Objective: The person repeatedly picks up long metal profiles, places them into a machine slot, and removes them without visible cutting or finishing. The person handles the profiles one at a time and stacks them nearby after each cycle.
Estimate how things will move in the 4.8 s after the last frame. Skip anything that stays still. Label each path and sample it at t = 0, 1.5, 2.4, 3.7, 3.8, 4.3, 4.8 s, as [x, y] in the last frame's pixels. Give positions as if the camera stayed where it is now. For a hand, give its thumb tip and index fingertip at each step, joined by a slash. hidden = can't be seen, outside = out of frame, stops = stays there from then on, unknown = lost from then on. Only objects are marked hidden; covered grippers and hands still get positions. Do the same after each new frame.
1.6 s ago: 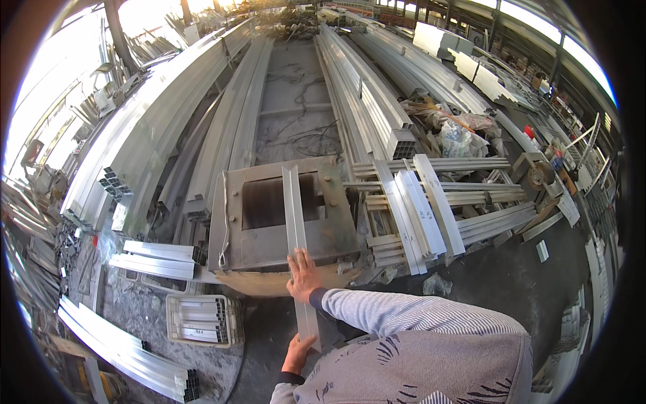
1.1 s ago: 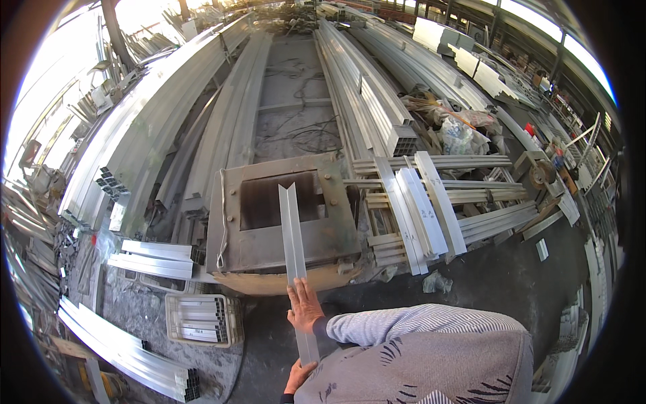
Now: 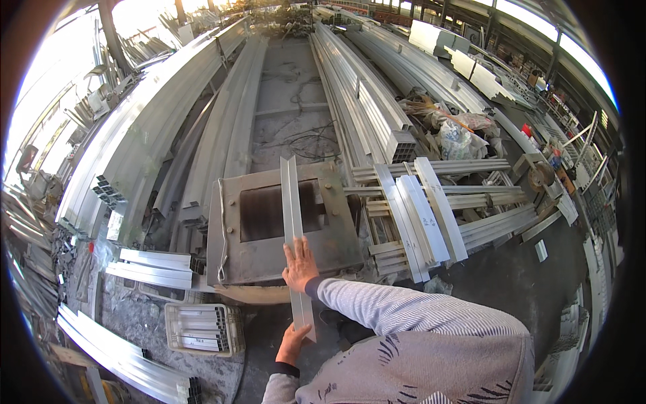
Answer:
long silver aluminium profile: [295, 243] [287, 216] [294, 240] [285, 206] [284, 203] [292, 239] [293, 289]
left hand: [309, 325]/[310, 323] [304, 289]/[290, 286] [313, 323]/[293, 318] [298, 288]/[280, 284] [297, 279]/[279, 275] [310, 326]/[292, 321] [314, 372]/[294, 373]
right hand: [287, 269]/[287, 244] [275, 236]/[279, 208] [286, 269]/[285, 243] [275, 240]/[277, 212] [274, 231]/[276, 204] [284, 277]/[285, 248] [284, 335]/[282, 306]

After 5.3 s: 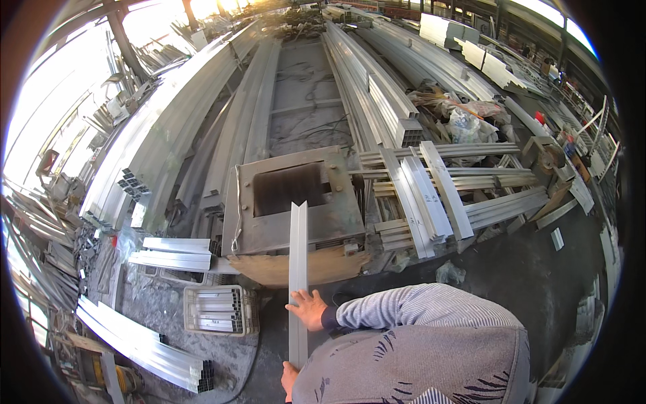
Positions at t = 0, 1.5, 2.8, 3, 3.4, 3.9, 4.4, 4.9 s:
long silver aluminium profile: [299, 287] [304, 229] [302, 266] [300, 277] [300, 231] [303, 189] [307, 221] [310, 239]
left hand: [306, 366]/[291, 369] [321, 312]/[322, 313] [314, 351]/[316, 353] [316, 362]/[315, 362] [313, 315]/[315, 318] [312, 255]/[315, 261] [321, 299]/[324, 302] [324, 318]/[326, 321]
right hand: [305, 321]/[289, 306] [296, 243]/[313, 224] [294, 287]/[302, 262] [293, 301]/[301, 275] [292, 249]/[300, 224] [295, 195]/[299, 177] [300, 233]/[304, 212] [302, 251]/[305, 229]

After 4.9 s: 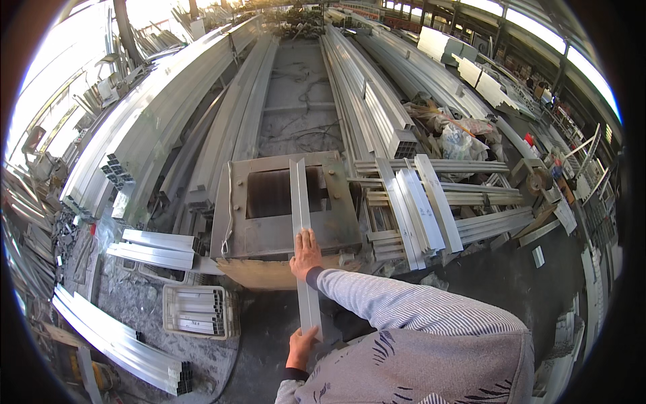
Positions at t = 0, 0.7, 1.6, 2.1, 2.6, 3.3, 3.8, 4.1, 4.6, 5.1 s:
long silver aluminium profile: [304, 245] [294, 279] [300, 211] [297, 258] [292, 276] [291, 198] [295, 220] [295, 242] [292, 274] [292, 190]
left hand: [316, 327]/[317, 329] [309, 368]/[308, 368] [307, 290]/[308, 295] [308, 343]/[307, 344] [304, 366]/[300, 363] [303, 270]/[283, 266] [308, 303]/[289, 297] [310, 329]/[291, 324] [312, 359]/[297, 362] [300, 261]/[283, 255]
right hand: [294, 257]/[299, 234] [286, 302]/[290, 279] [291, 222]/[294, 200] [288, 273]/[291, 250] [282, 300]/[286, 275] [277, 213]/[282, 188] [286, 245]/[289, 219] [285, 273]/[288, 246] [285, 313]/[285, 287] [281, 207]/[285, 185]

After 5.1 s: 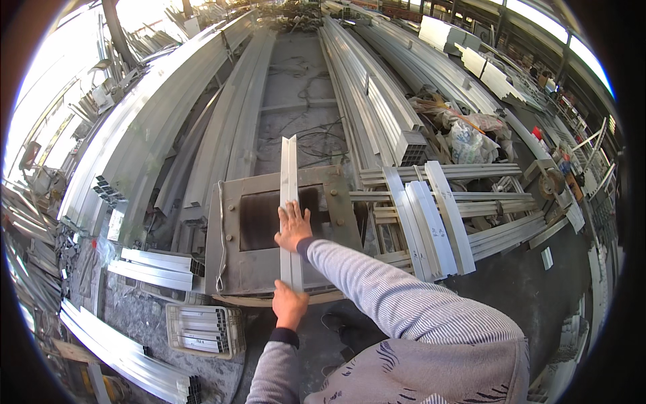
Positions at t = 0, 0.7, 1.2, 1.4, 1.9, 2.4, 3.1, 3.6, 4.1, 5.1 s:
long silver aluminium profile: [290, 215] [297, 266] [297, 304] [296, 309] [290, 223] [297, 247] [300, 314] [302, 327] [301, 327] [292, 277]
left hand: [302, 293]/[283, 286] [316, 355]/[298, 350] [316, 385]/[298, 385] [313, 389]/[298, 390] [301, 307]/[282, 299] [311, 337]/[294, 331] [313, 392]/[295, 389] outside/[296, 400] [302, 400]/[295, 393] [307, 358]/[308, 353]
right hand: [279, 233]/[282, 207] [289, 301]/[290, 273] [288, 342]/[290, 316] [289, 349]/[290, 323] [277, 247]/[282, 220] [286, 280]/[289, 252] [289, 350]/[292, 323] [306, 340]/[311, 333] [299, 347]/[306, 345] [280, 299]/[288, 269]

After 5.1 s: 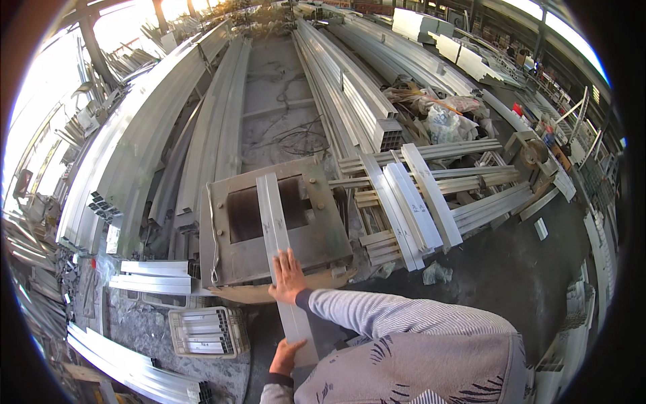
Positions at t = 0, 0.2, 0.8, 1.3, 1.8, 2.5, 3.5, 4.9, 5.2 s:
long silver aluminium profile: [282, 264] [278, 227] [282, 246] [287, 275] [285, 256] [284, 246] [278, 276] [289, 292] [290, 297]
left hand: [304, 342]/[306, 338] [297, 293]/[299, 291] [303, 320]/[304, 316] [310, 352]/[309, 347] [309, 337]/[308, 332] [304, 321]/[304, 316] [289, 358]/[300, 353] [322, 365]/[297, 368] [319, 372]/[296, 376]
right hand: [273, 286]/[277, 256] [267, 239]/[273, 212] [274, 264]/[277, 237] [280, 299]/[283, 271] [278, 282]/[281, 255] [275, 265]/[278, 238] [270, 293]/[276, 260] [281, 321]/[284, 292] [283, 333]/[285, 304]

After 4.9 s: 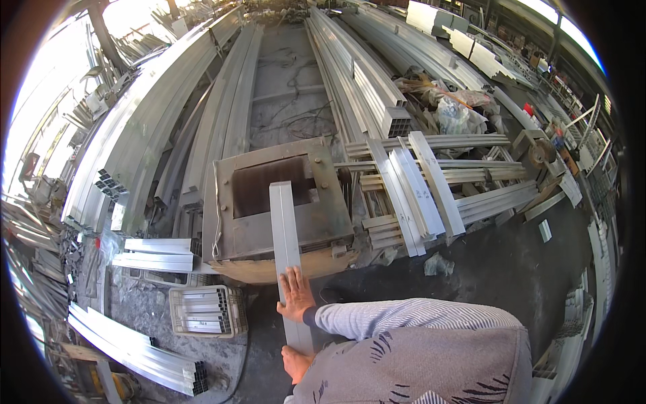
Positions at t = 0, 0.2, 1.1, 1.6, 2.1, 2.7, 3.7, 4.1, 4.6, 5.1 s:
long silver aluminium profile: [289, 271] [290, 276] [287, 218] [290, 263] [285, 275] [286, 297] [402, 163] [440, 177] [433, 183] [433, 183]
left hand: [317, 348]/[292, 349] [314, 355]/[291, 358] [312, 301]/[288, 295] [319, 344]/[293, 340] [316, 356]/[289, 350] [312, 374]/[288, 370] [335, 324]/[334, 319] [331, 370]/[329, 373] [344, 370]/[341, 373] [348, 371]/[345, 374]
right hand: [279, 299]/[283, 270] [280, 311]/[284, 282] [278, 242]/[281, 215] [281, 291]/[282, 262] [276, 301]/[279, 271] [280, 319]/[281, 287] [405, 200]/[419, 191] [443, 201]/[455, 195] [435, 209]/[448, 200] [438, 211]/[450, 197]

